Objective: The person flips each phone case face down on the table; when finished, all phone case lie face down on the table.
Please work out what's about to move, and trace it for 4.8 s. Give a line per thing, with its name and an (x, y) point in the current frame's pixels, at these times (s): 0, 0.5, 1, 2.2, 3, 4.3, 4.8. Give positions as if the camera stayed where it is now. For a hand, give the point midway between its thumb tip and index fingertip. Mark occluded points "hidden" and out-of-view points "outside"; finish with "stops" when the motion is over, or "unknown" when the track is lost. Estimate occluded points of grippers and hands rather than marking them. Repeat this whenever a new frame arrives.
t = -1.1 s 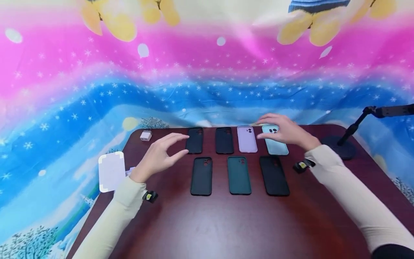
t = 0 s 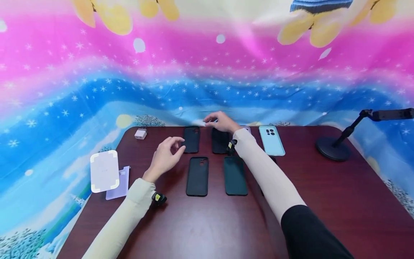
black phone case: (191, 140) (191, 140) (191, 140) (194, 140) (209, 133) (231, 145) (234, 144)
left hand: (186, 144) (186, 147) (187, 150) (187, 153) (202, 151) (222, 164) (223, 163)
right hand: (207, 123) (203, 125) (202, 128) (204, 131) (220, 120) (232, 128) (227, 128)

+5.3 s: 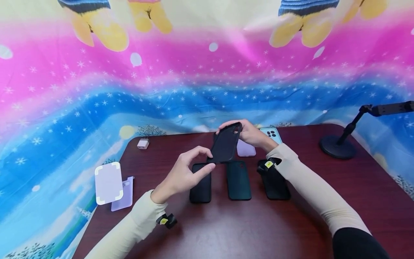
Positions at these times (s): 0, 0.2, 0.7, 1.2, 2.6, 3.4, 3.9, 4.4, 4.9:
black phone case: (225, 144) (225, 142) (220, 137) (216, 140) (213, 144) (204, 141) (195, 138) (195, 139) (194, 142)
left hand: (215, 162) (218, 160) (211, 146) (212, 151) (208, 157) (200, 151) (192, 148) stops
right hand: (225, 130) (225, 130) (226, 129) (227, 129) (223, 124) (213, 123) (204, 124) (203, 126) (203, 130)

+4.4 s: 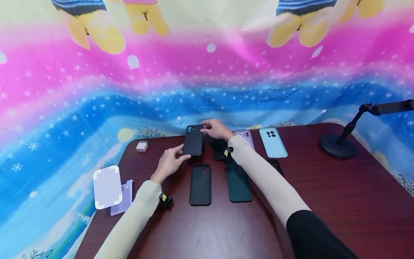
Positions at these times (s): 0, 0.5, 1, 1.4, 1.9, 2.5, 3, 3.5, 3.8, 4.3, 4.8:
black phone case: (220, 147) (220, 147) (220, 147) (220, 147) (220, 147) (220, 147) (220, 147) (220, 147) (220, 147) (223, 146) (227, 136)
left hand: (189, 149) (189, 152) (189, 155) (189, 158) (189, 158) (193, 150) (217, 152) (219, 160) (219, 162) (219, 162) (220, 153)
right hand: (202, 127) (202, 132) (201, 135) (200, 137) (199, 137) (218, 128) (239, 134) (229, 133) (225, 134) (227, 132) (231, 119)

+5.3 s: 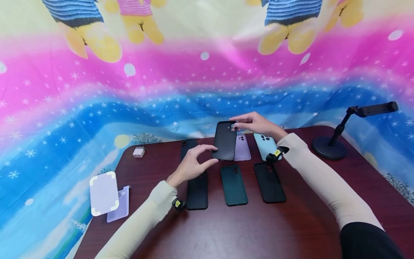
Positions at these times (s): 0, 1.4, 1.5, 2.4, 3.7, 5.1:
black phone case: (224, 141) (230, 154) (231, 153) (233, 152) (222, 152) (225, 148)
left hand: (220, 156) (225, 173) (226, 173) (227, 172) (221, 160) (220, 158)
right hand: (234, 122) (238, 134) (238, 134) (234, 134) (233, 132) (232, 126)

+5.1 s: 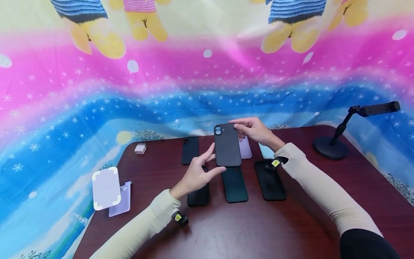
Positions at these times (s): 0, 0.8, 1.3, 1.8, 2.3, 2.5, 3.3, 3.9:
black phone case: (227, 145) (223, 141) (219, 133) (217, 137) (215, 143) (215, 143) (214, 146) (213, 146)
left hand: (222, 155) (219, 153) (216, 143) (215, 145) (213, 152) (212, 152) (212, 160) (212, 161)
right hand: (234, 124) (229, 122) (226, 118) (224, 123) (221, 129) (221, 130) (220, 134) (220, 135)

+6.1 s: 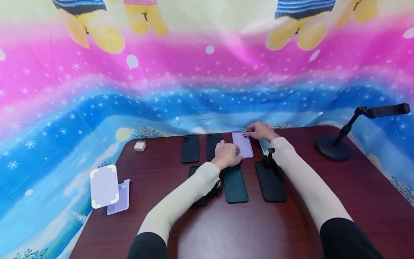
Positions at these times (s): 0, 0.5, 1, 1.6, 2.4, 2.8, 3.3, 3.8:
lavender phone case: (243, 145) (243, 145) (243, 143) (243, 132) (243, 154) stops
left hand: (244, 155) (243, 159) (242, 157) (239, 146) (238, 166) (239, 169) stops
right hand: (248, 131) (247, 133) (248, 129) (247, 113) (251, 131) (252, 133) (250, 135) (247, 133)

